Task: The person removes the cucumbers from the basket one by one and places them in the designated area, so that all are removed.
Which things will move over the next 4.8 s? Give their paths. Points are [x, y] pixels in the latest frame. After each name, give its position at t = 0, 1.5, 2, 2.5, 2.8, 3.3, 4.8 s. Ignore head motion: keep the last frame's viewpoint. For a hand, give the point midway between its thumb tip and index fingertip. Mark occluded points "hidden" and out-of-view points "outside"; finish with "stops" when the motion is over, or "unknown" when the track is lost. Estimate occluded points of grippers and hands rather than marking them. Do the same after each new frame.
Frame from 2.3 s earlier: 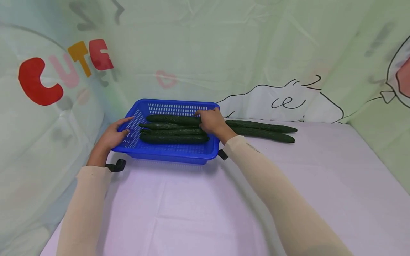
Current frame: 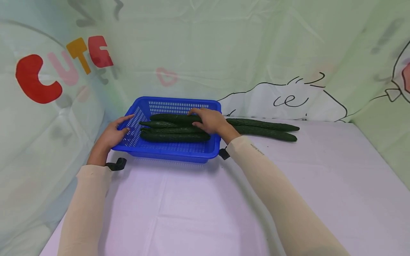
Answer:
thick dark green cucumber: [180, 118] [182, 117] [182, 115] [181, 113] [180, 112] [181, 108] [191, 114]
right hand: [200, 119] [200, 118] [202, 115] [205, 112] [205, 111] [207, 109] [218, 115]

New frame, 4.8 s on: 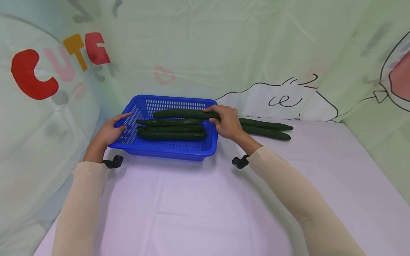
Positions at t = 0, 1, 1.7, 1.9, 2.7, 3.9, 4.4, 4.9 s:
thick dark green cucumber: [189, 113] [201, 118] [212, 120] [217, 120] [235, 119] [257, 123] [262, 123] [260, 127]
right hand: [216, 114] [231, 119] [244, 123] [249, 124] [268, 125] [289, 128] [294, 129] [290, 133]

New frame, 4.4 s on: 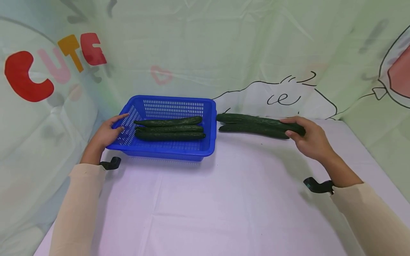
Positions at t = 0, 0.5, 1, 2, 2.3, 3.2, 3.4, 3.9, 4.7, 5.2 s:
thick dark green cucumber: [260, 122] [258, 126] [255, 131] [254, 134] stops
right hand: [292, 127] [288, 132] [283, 135] [281, 135] [281, 136] [281, 138] [281, 138] [280, 138] [281, 138] [282, 134]

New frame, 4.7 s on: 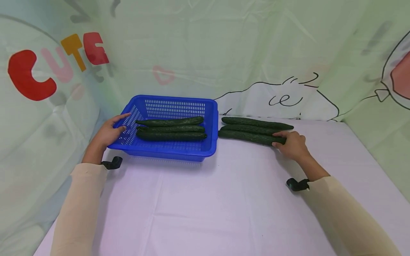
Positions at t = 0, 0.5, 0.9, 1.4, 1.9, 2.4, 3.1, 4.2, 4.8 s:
right hand: [283, 139] [284, 135] [269, 132] [246, 130] [218, 135] [204, 136] [200, 130] [203, 133] [206, 133]

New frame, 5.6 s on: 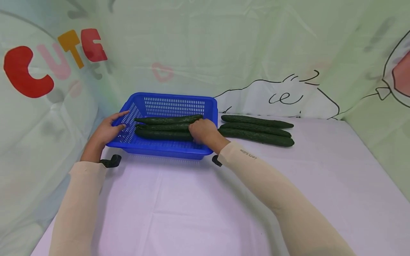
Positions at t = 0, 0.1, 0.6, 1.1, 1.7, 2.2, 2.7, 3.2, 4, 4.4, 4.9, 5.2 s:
dark green cucumber with a small stem: [169, 136] [169, 136] [169, 136] [169, 136] [169, 135] [169, 134] [169, 134] [169, 133] [170, 134] [170, 132] [171, 129] [171, 127]
right hand: [205, 135] [205, 136] [206, 138] [202, 134] [193, 133] [188, 134] [189, 133] [187, 133] [190, 134] [191, 130] [192, 124] [194, 121]

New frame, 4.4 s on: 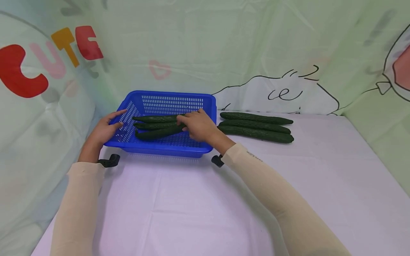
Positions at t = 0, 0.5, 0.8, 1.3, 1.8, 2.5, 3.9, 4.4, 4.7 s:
dark green cucumber with a small stem: [168, 131] [169, 127] [169, 125] [167, 119] [169, 109] [171, 111] [175, 112] [181, 117] [187, 121]
right hand: [190, 128] [191, 123] [192, 119] [195, 115] [199, 109] [201, 110] [205, 112] [215, 116] [221, 120]

